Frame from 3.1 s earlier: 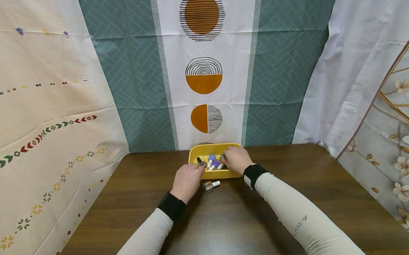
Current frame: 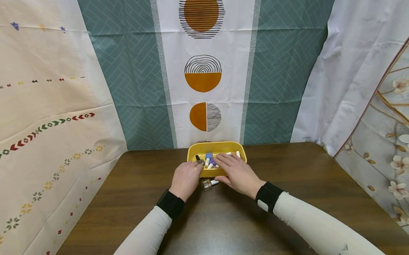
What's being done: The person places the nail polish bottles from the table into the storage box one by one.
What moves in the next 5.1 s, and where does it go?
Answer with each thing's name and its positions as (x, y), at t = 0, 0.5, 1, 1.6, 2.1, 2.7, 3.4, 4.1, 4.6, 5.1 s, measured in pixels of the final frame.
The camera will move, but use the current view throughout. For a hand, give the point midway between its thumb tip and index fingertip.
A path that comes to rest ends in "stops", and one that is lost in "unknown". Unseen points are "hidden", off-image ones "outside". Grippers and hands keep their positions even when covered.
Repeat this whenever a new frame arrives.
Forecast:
brown glitter nail polish bottle with white cap: (209, 184) (209, 184) (209, 184) (209, 184) (209, 184) (209, 184) (207, 185) (207, 186) (209, 188) (217, 187)
right hand: (213, 170) (212, 177) (211, 184) (208, 193) (205, 191) (204, 189) (203, 188) (203, 188) (206, 190) (214, 188)

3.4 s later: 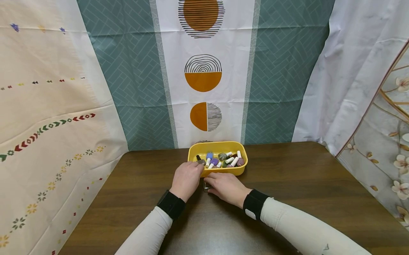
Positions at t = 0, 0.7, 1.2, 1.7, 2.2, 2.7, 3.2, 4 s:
brown glitter nail polish bottle with white cap: (207, 186) (208, 186) (209, 188) (217, 187) (220, 170) (221, 161) stops
right hand: (204, 188) (204, 188) (206, 190) (214, 188) (217, 173) (217, 162) stops

